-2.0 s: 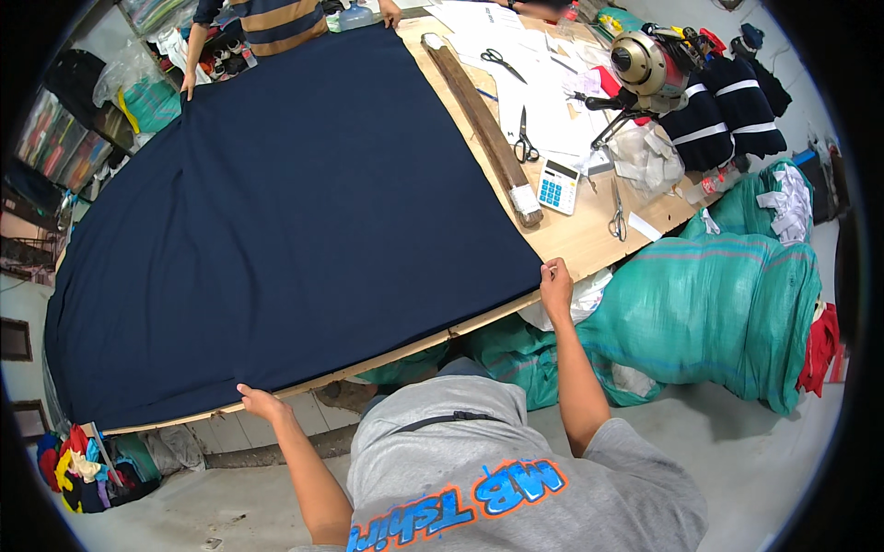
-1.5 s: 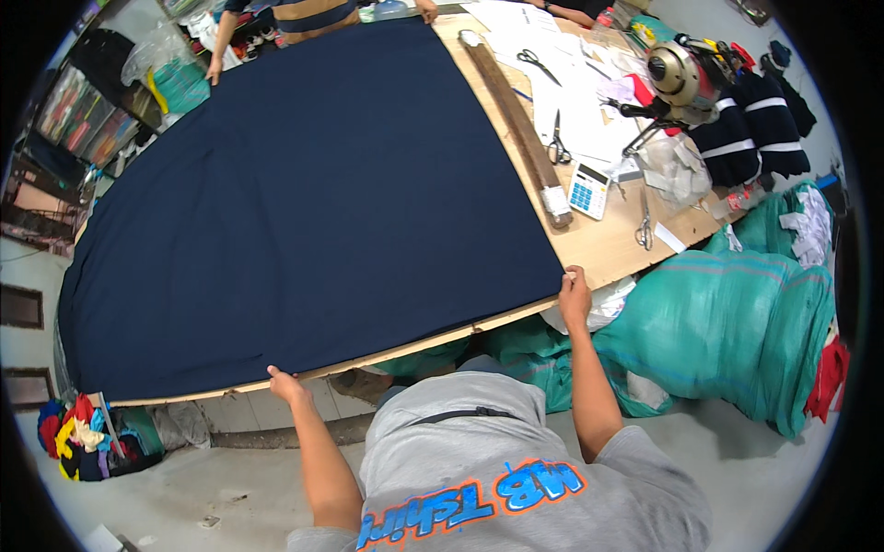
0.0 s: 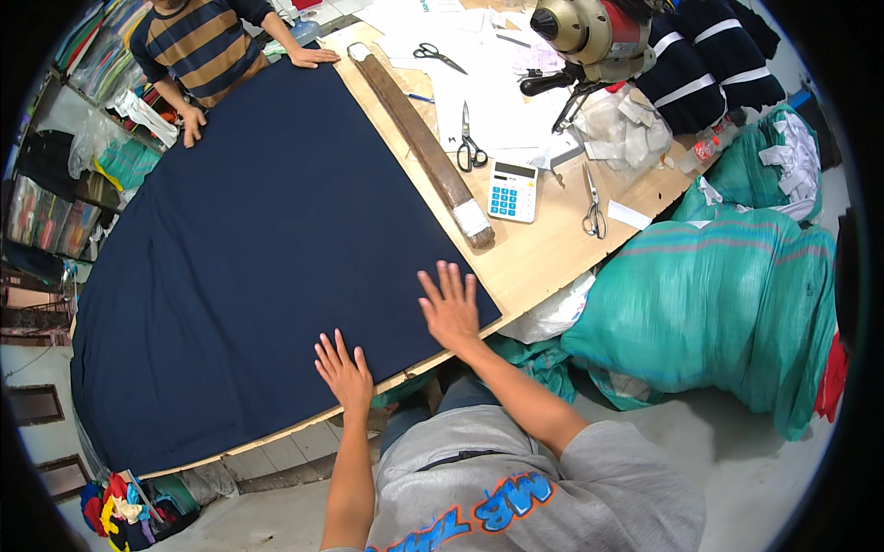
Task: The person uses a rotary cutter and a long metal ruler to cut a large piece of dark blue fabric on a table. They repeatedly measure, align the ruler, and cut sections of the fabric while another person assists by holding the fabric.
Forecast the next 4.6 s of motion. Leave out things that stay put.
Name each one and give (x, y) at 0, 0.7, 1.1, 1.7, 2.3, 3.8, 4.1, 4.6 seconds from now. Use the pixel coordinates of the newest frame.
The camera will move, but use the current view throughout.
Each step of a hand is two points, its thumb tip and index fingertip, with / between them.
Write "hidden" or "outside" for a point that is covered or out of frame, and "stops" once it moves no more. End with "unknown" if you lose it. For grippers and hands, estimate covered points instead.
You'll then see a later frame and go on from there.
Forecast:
dark blue fabric: (269, 269) (269, 269) (269, 269) (269, 269) (269, 269) (129, 372) (141, 380) (123, 398)
long brown bar with white taped ends: (421, 142) (414, 129) (366, 138) (324, 165) stops
left hand: (357, 350)/(335, 332) (376, 356)/(342, 339) (380, 359)/(349, 336) (265, 502)/(266, 496) (195, 501)/(197, 494) (135, 446)/(143, 444) (125, 448)/(131, 448) (110, 458)/(120, 457)
right hand: (424, 300)/(425, 270) (466, 228)/(471, 191) (429, 239)/(428, 203) (232, 402)/(220, 392) (214, 423)/(195, 419) (194, 419)/(199, 420) (206, 415)/(223, 414) (192, 434)/(203, 435)

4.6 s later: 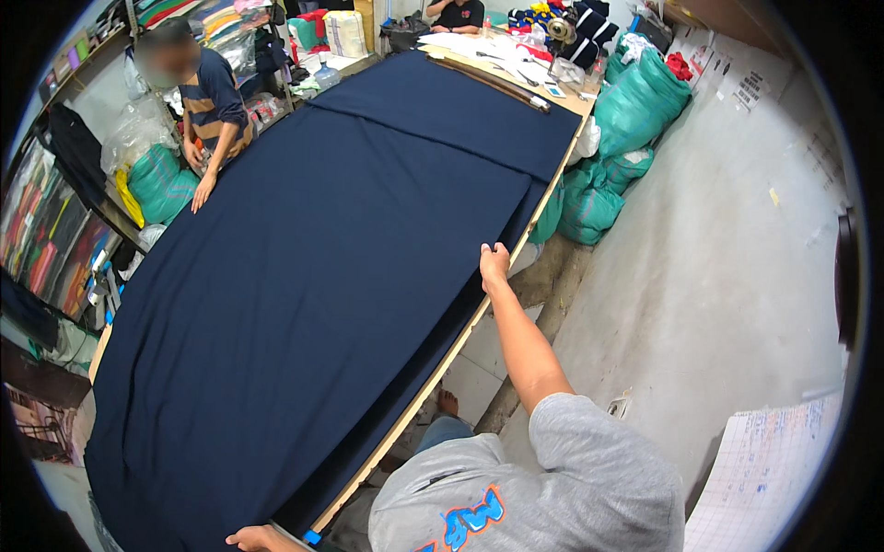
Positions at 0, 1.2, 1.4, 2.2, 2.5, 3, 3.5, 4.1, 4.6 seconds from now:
dark blue fabric: (325, 283) (292, 318) (290, 330) (285, 331) (285, 338) (286, 340) (285, 330) (271, 345) (269, 358)
left hand: (225, 541)/(241, 537) outside outside outside outside outside outside outside/(287, 551) outside
right hand: (478, 245)/(485, 247) (438, 345)/(445, 346) (439, 343)/(452, 338) (441, 350)/(456, 343) (439, 352)/(454, 349) (438, 356)/(452, 355) (440, 356)/(455, 358) (435, 355)/(450, 354) (437, 352)/(450, 350)

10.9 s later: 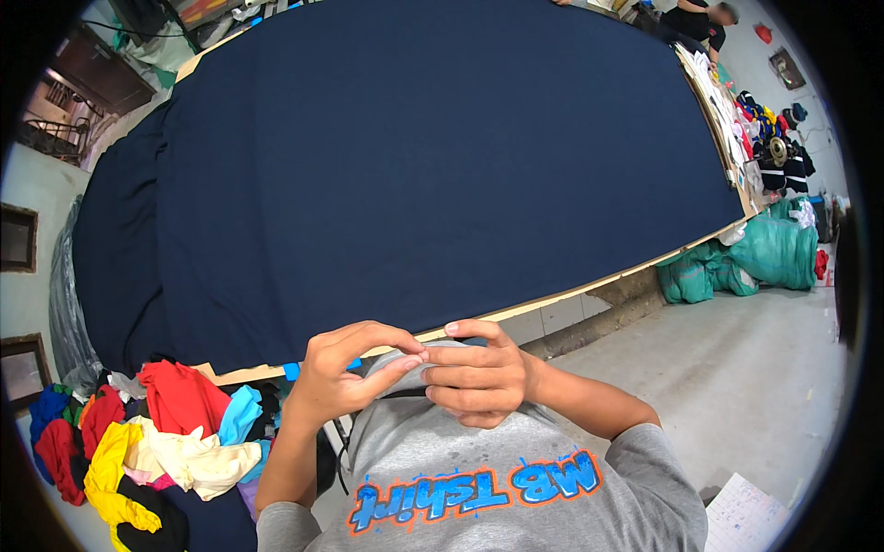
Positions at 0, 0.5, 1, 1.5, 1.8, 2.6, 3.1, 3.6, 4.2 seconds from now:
left hand: (413, 360)/(413, 344) (429, 376)/(431, 366) (461, 324)/(469, 329) (417, 305)/(414, 295) (421, 299)/(407, 274) (417, 301)/(410, 281) (570, 215)/(577, 192) (394, 271)/(375, 246) (380, 343)/(370, 326)
right hand: (449, 399)/(440, 393) (463, 408)/(449, 405) (559, 302)/(533, 347) (516, 236)/(516, 215) (554, 239)/(562, 217) (641, 250)/(653, 246) (577, 209)/(586, 191) (632, 239)/(641, 229) (615, 272)/(621, 263)

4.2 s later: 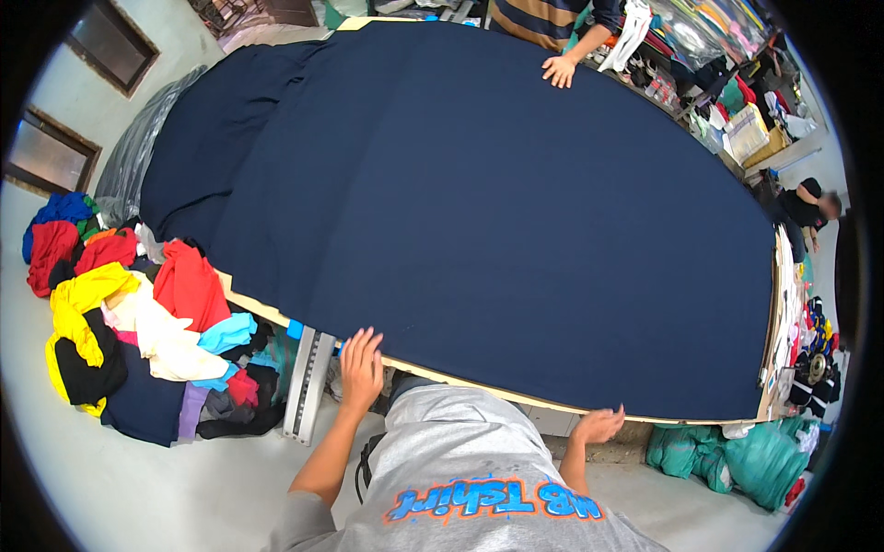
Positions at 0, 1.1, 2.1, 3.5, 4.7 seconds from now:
dark blue fabric: (470, 221) (470, 221) (470, 221) (470, 221) (574, 235)
electric rotary cutter: hidden (364, 104) (338, 205) hidden hidden
long metal ruler rail: (308, 384) (308, 384) (308, 384) (339, 225) (560, 462)
left hand: (379, 354)/(380, 335) (344, 250)/(332, 234) (325, 239)/(338, 232) (279, 393)/(287, 409) (323, 136)/(324, 134)

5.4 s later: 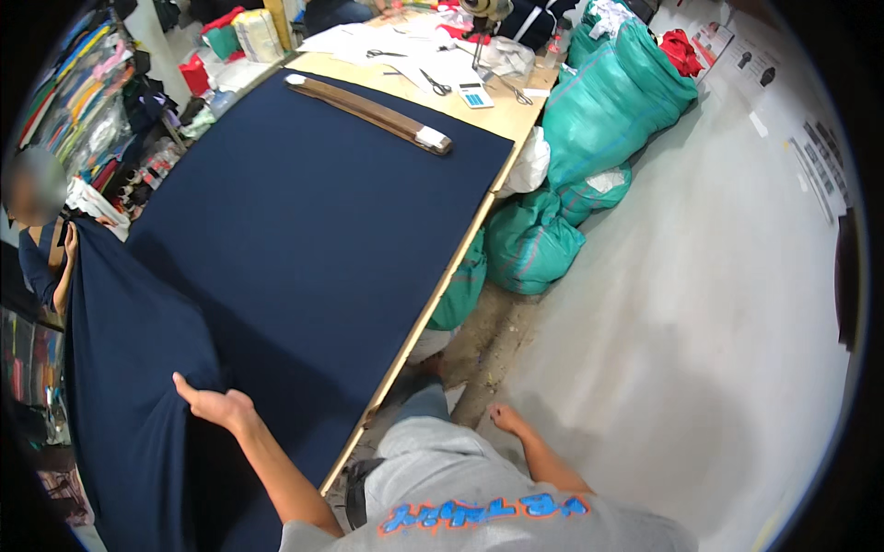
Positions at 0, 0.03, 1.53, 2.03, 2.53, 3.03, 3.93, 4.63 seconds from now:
dark blue fabric: (145, 359) (148, 352) (232, 272) (230, 296) (243, 332) (250, 324) (259, 337) (253, 331)
left hand: (171, 375)/(184, 361) (183, 356)/(196, 344) (355, 252)/(354, 251) (217, 448)/(227, 435) (277, 479)/(293, 469) (293, 502)/(302, 489) (289, 500)/(304, 500) (289, 498)/(306, 501)
right hand: (486, 405)/(483, 401) (494, 396)/(491, 393) (360, 214)/(361, 222) (366, 214)/(357, 219) (395, 288)/(399, 278) (393, 275)/(396, 268) (392, 278)/(398, 275) (395, 280)/(401, 275)

